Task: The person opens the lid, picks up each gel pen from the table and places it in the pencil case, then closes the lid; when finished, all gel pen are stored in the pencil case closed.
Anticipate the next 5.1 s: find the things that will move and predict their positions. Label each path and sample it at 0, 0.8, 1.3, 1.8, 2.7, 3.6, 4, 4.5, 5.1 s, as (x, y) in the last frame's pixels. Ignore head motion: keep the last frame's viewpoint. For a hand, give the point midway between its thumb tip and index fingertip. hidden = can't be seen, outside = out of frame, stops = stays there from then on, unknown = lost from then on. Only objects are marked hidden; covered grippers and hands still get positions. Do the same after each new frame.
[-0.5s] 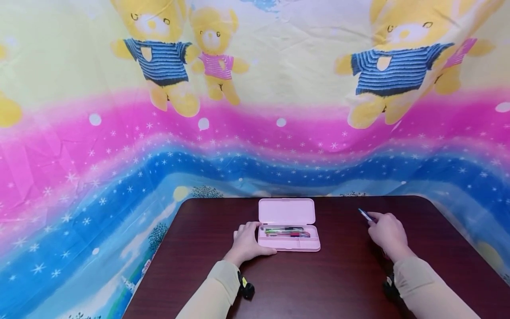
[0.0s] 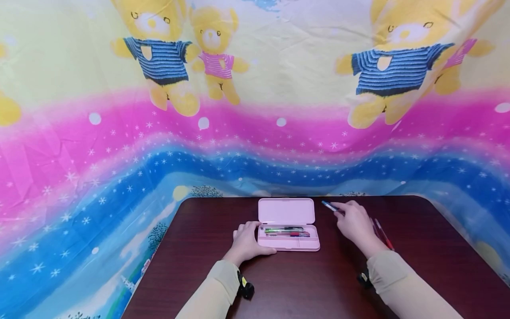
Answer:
blue gel pen: (336, 211) (286, 222) (277, 229) (278, 230) (286, 232) stops
red gel pen: (386, 238) (386, 238) (386, 238) (386, 238) (386, 238) (386, 238) (386, 238) (385, 236) (373, 226)
right hand: (337, 208) (287, 223) (280, 231) (280, 232) (317, 215) (392, 231) (397, 240) (396, 243) (385, 233)

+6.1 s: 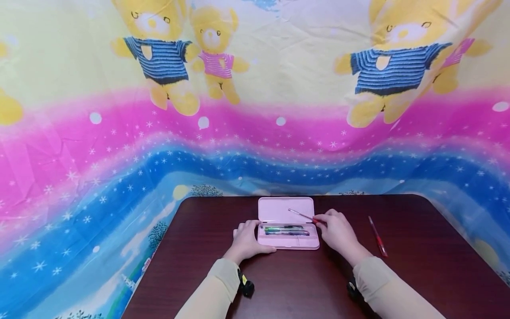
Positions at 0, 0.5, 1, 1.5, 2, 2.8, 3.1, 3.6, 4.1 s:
red gel pen: (308, 217) (287, 222) (283, 228) (283, 233) stops
right hand: (319, 222) (299, 227) (293, 232) (293, 235) (297, 231) (354, 221) (373, 230) (379, 238) (374, 237)

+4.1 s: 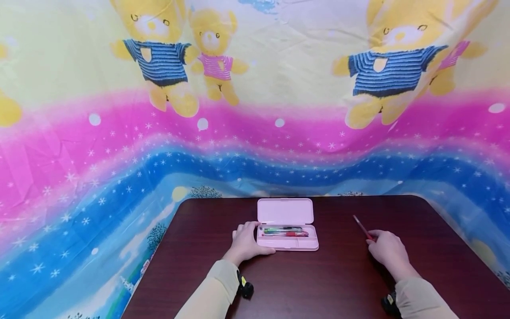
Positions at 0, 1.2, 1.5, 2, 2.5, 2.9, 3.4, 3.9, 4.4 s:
red gel pen: (367, 233) (307, 221) (296, 224) (285, 224) (282, 227) stops
right hand: (373, 238) (316, 225) (304, 228) (293, 228) (291, 231) (292, 228) (303, 195) (302, 196) (300, 206)

